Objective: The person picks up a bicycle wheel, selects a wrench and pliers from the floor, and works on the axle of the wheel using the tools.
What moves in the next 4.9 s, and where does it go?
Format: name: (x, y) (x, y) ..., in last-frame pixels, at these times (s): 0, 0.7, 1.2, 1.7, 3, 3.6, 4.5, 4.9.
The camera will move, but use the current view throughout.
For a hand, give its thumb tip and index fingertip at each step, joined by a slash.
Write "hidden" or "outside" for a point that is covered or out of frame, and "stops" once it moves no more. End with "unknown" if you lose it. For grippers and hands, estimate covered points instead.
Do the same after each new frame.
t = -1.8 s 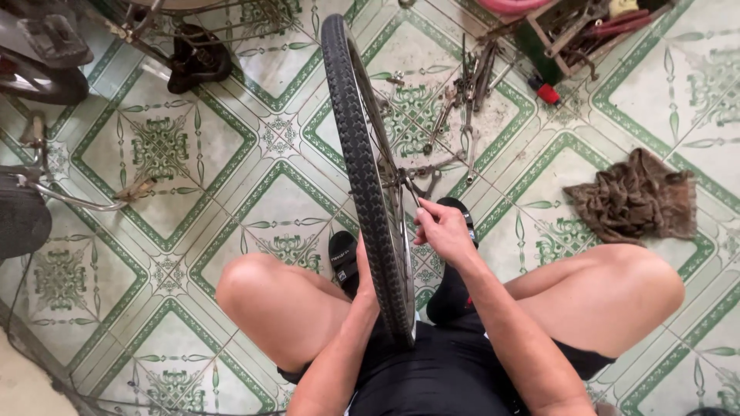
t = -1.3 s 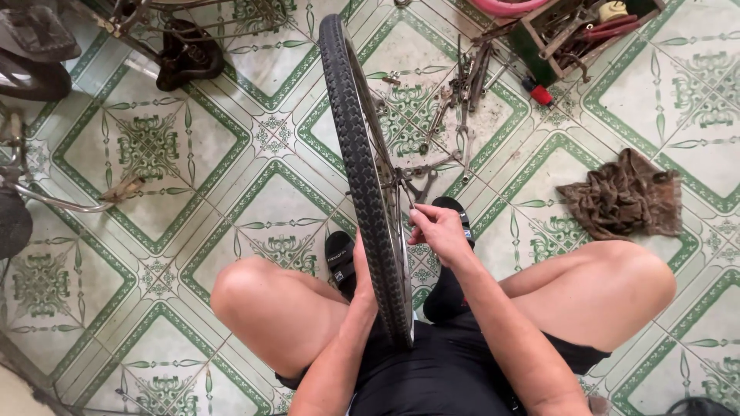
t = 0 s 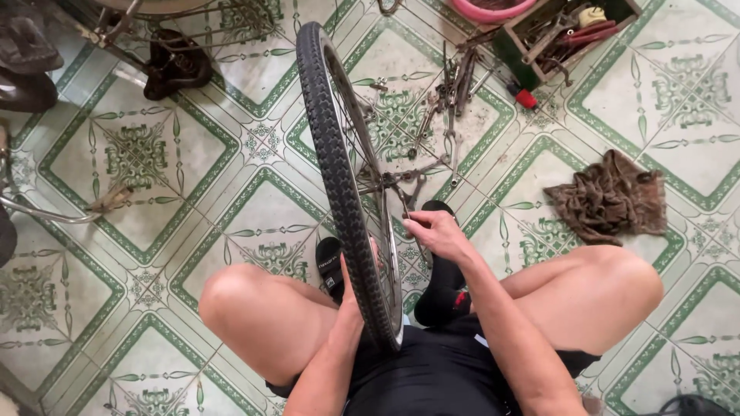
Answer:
bicycle wheel with black tire: (350, 187) (355, 188) (372, 195) (384, 186) (364, 188) (366, 191) (385, 188) (372, 188)
slim metal wrench: (407, 214) (407, 219) (404, 203) hidden (408, 225) (409, 221) (403, 204) (401, 198)
left hand: (366, 240)/(369, 255) (357, 234)/(370, 236) (373, 236)/(371, 229) (377, 237)/(370, 226) (374, 238)/(373, 230) (381, 242)/(374, 234) (379, 237)/(370, 227) (379, 238)/(379, 231)
right hand: (406, 223)/(404, 223) (399, 218)/(399, 225) (399, 208)/(400, 199) (409, 192)/(407, 186) (401, 217)/(401, 228) (403, 215)/(400, 225) (405, 211)/(400, 208) (401, 202)/(401, 195)

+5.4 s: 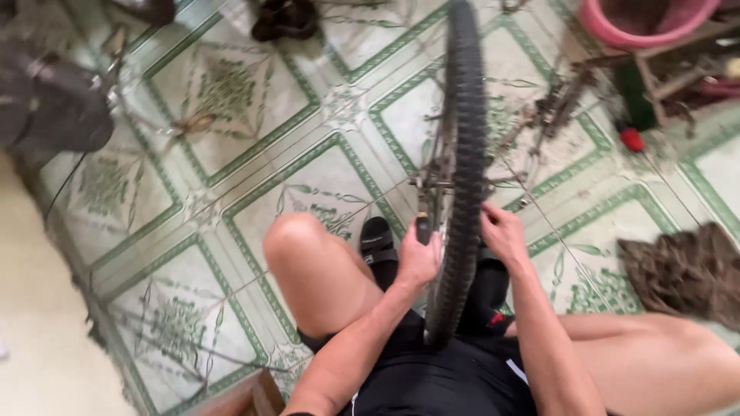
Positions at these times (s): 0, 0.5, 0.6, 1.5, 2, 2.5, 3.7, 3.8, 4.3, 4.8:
bicycle wheel with black tire: (459, 176) (450, 178) (437, 180) (425, 182) (427, 181) (427, 184) (477, 176) (479, 174) (452, 183) (437, 189)
left hand: (439, 232)/(431, 218) (436, 235)/(431, 223) (430, 230)/(433, 227) (444, 240)/(434, 261) (445, 241)/(439, 259) (444, 242)/(441, 256) (444, 240)/(427, 226) (444, 240)/(427, 226) (441, 240)/(433, 227) (430, 237)/(437, 231)
right hand: (478, 212)/(477, 206) (481, 230)/(485, 221) (476, 228)/(481, 220) (470, 222)/(474, 215) (473, 223)/(472, 219) (467, 213)/(469, 201) (481, 234)/(489, 226) (482, 233)/(491, 225) (477, 228)/(480, 228) (477, 226)/(480, 225)

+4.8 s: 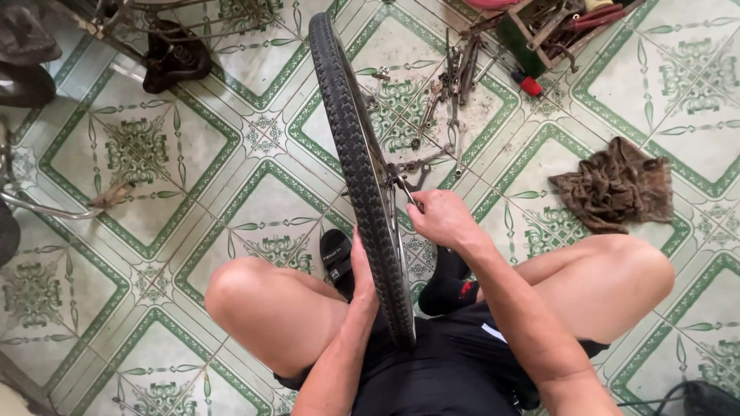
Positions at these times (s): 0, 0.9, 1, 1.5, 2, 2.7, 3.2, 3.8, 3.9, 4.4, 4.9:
slim metal wrench: (410, 199) (410, 202) (411, 199) (404, 181) (416, 199) (420, 197) (419, 195) (417, 193) (417, 192) (417, 194) (406, 184)
left hand: (372, 229)/(378, 221) (386, 232)/(384, 227) (386, 231)/(384, 231) (386, 230)/(384, 252) (386, 228)/(387, 230) (390, 224)/(381, 217) (395, 228)/(390, 241) (395, 229)/(390, 236) (394, 227)/(389, 234) (393, 229)/(390, 237) (390, 232)/(385, 231)
right hand: (410, 205)/(414, 203) (412, 210)/(414, 206) (412, 208)/(412, 196) (407, 189)/(404, 179) (414, 203)/(414, 197) (416, 204)/(419, 202) (416, 199)/(419, 208) (414, 200)/(416, 198) (414, 200)/(416, 200) (417, 199)/(413, 195) (408, 196)/(407, 182)

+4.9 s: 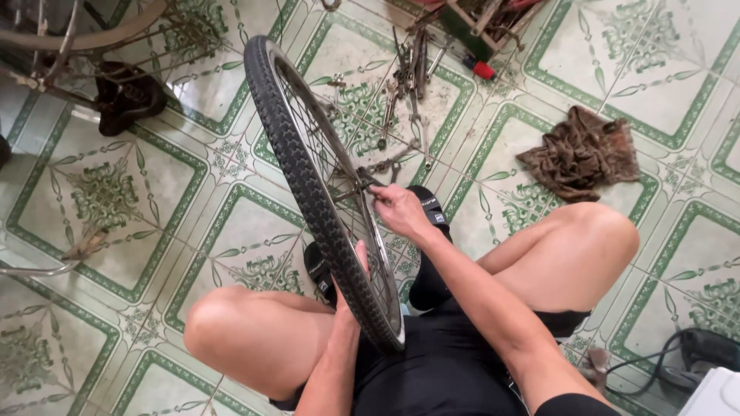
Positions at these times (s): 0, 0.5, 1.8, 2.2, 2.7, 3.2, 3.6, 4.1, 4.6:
slim metal wrench: (371, 192) (386, 211) (378, 206) (369, 187) (363, 185) (368, 189) (375, 200) (376, 209) (376, 206)
left hand: (361, 244)/(358, 243) (355, 242)/(355, 263) (358, 242)/(359, 261) (363, 249)/(356, 237) (357, 240)/(364, 250) (348, 233)/(345, 235) (349, 240)/(350, 260) (350, 241)/(348, 259) (352, 240)/(353, 262)
right hand: (375, 204)/(372, 190) (380, 216)/(379, 208) (372, 210)/(372, 205) (372, 196)/(368, 190) (368, 190)/(362, 182) (370, 195)/(368, 186) (375, 207)/(375, 202) stops

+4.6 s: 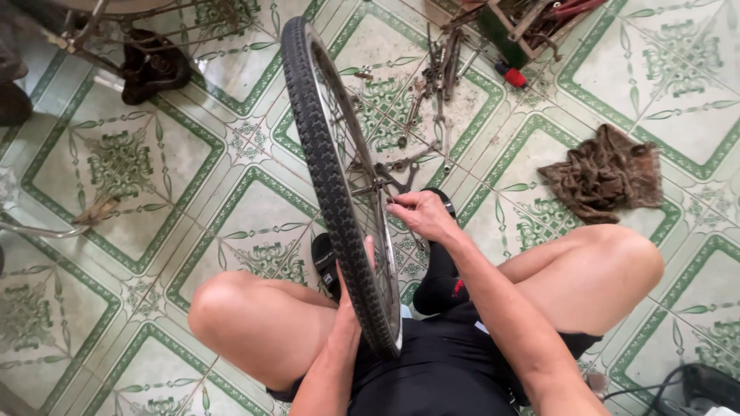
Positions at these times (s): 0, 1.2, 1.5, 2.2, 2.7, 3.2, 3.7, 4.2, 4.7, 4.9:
bicycle wheel with black tire: (341, 187) (344, 187) (347, 189) (349, 187) (350, 184) (345, 187) (372, 178) (388, 171) (357, 188) (348, 187)
slim metal wrench: (397, 207) (402, 221) (404, 221) (408, 224) (408, 223) (396, 206) (399, 204) (402, 202) (394, 207) (396, 212)
left hand: (370, 238)/(369, 260) (367, 237)/(367, 249) (371, 239)/(369, 248) (371, 238)/(370, 241) (370, 238)/(372, 240) (377, 237)/(373, 258) (378, 237)/(361, 228) (375, 239)/(356, 228) (370, 241)/(361, 233) (354, 236)/(364, 233)
right hand: (391, 210)/(391, 207) (390, 211)/(390, 217) (389, 206)/(391, 218) (395, 202)/(394, 216) (395, 200)/(392, 213) (393, 207)/(390, 207) (399, 210)/(395, 205) (408, 201)/(405, 201) (390, 210)/(387, 202) (391, 210)/(389, 203)

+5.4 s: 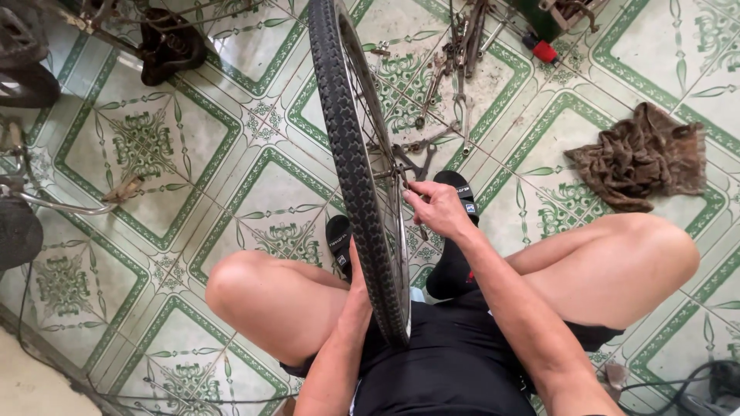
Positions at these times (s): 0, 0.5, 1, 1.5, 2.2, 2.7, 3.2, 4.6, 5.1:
slim metal wrench: (413, 200) (412, 199) (408, 184) (405, 172) (417, 209) (414, 202) (403, 171) (421, 213) (417, 209)
right hand: (406, 194)/(406, 186) (406, 194)/(405, 185) (408, 190)/(406, 180) (405, 183)/(403, 175) (407, 197)/(407, 190) (406, 195)/(403, 190) (405, 174)/(401, 162) (407, 190)/(409, 205) (405, 189)/(405, 200)

